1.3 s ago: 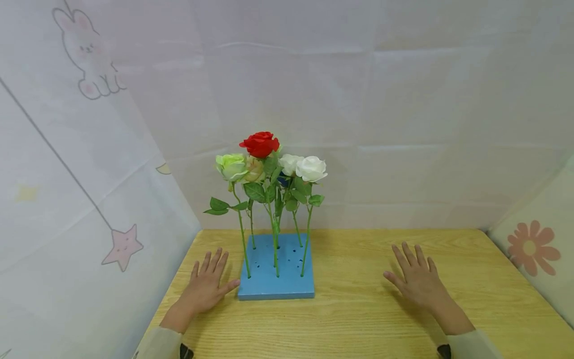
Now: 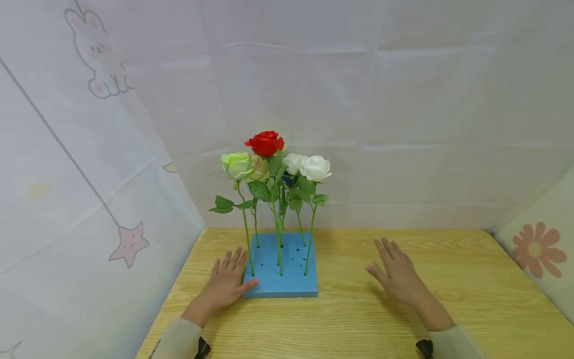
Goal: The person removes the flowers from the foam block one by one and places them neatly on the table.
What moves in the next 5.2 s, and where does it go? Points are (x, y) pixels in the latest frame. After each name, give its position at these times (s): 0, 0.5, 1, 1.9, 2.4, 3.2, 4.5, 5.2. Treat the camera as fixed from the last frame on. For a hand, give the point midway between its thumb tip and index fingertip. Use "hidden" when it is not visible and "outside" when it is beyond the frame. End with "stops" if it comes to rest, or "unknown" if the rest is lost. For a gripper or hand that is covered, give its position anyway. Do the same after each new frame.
right hand: (364, 254) (354, 249) (344, 245) (330, 240) (321, 240) (309, 241) (300, 243) (301, 243)

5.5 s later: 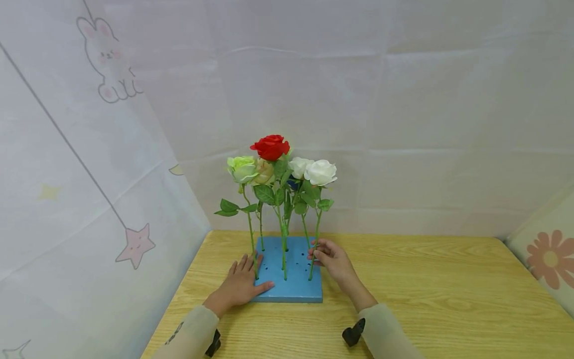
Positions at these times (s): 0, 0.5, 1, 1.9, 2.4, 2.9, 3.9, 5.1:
white artificial rose: (320, 207) (331, 201) (341, 203) (357, 215) (356, 230) (352, 240) (348, 257) (343, 274)
right hand: (306, 248) (311, 241) (323, 240) (343, 251) (345, 265) (343, 273) (341, 287) (335, 294)

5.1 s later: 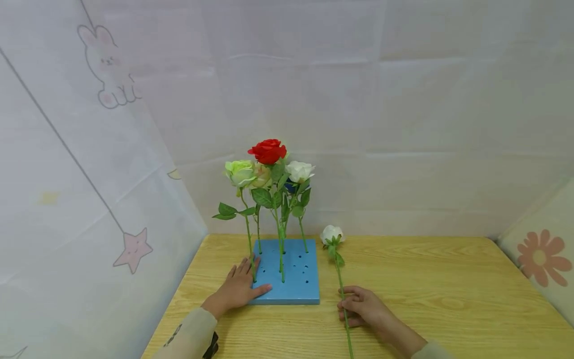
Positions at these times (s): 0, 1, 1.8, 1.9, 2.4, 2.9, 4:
right hand: (332, 296) (328, 298) (328, 283) (327, 280) (315, 265) (305, 257) (284, 250)

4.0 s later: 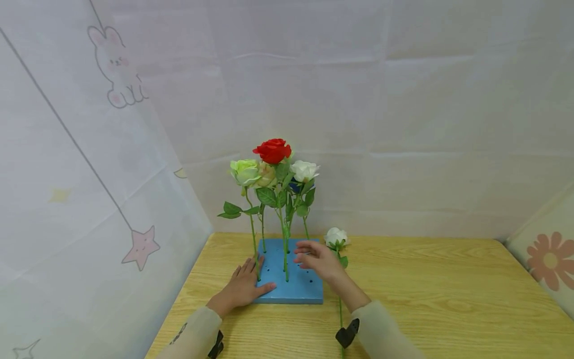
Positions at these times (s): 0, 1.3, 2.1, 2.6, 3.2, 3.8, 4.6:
red artificial rose: (280, 203) (280, 203) (280, 203) (282, 200) (283, 197) (295, 208) (330, 224)
right hand: (289, 249) (278, 246) (274, 249) (274, 247) (276, 246) (291, 256) (324, 263)

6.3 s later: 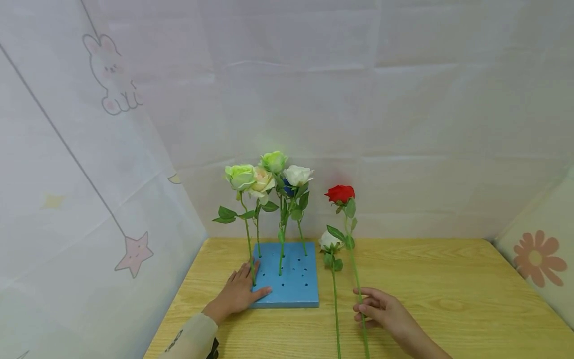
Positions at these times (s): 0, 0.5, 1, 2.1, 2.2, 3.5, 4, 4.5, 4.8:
red artificial rose: (353, 258) (363, 259) (367, 266) (368, 279) (368, 280) (365, 286) stops
right hand: (349, 297) (360, 299) (365, 306) (364, 320) (363, 320) (367, 318) (367, 317) (352, 303) (344, 292)

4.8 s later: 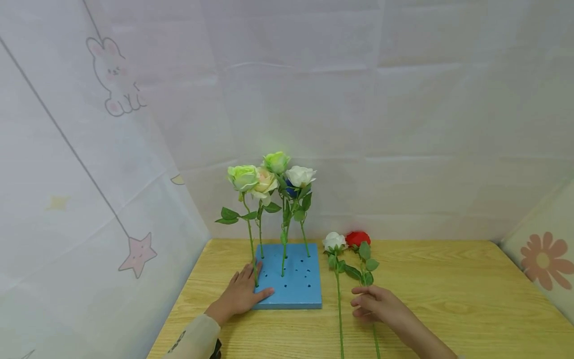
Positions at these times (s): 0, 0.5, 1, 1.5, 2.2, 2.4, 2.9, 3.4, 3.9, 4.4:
right hand: (347, 294) (330, 279) (314, 269) (300, 262) (282, 255) (276, 255) (261, 253) (250, 249) (245, 247) (242, 248)

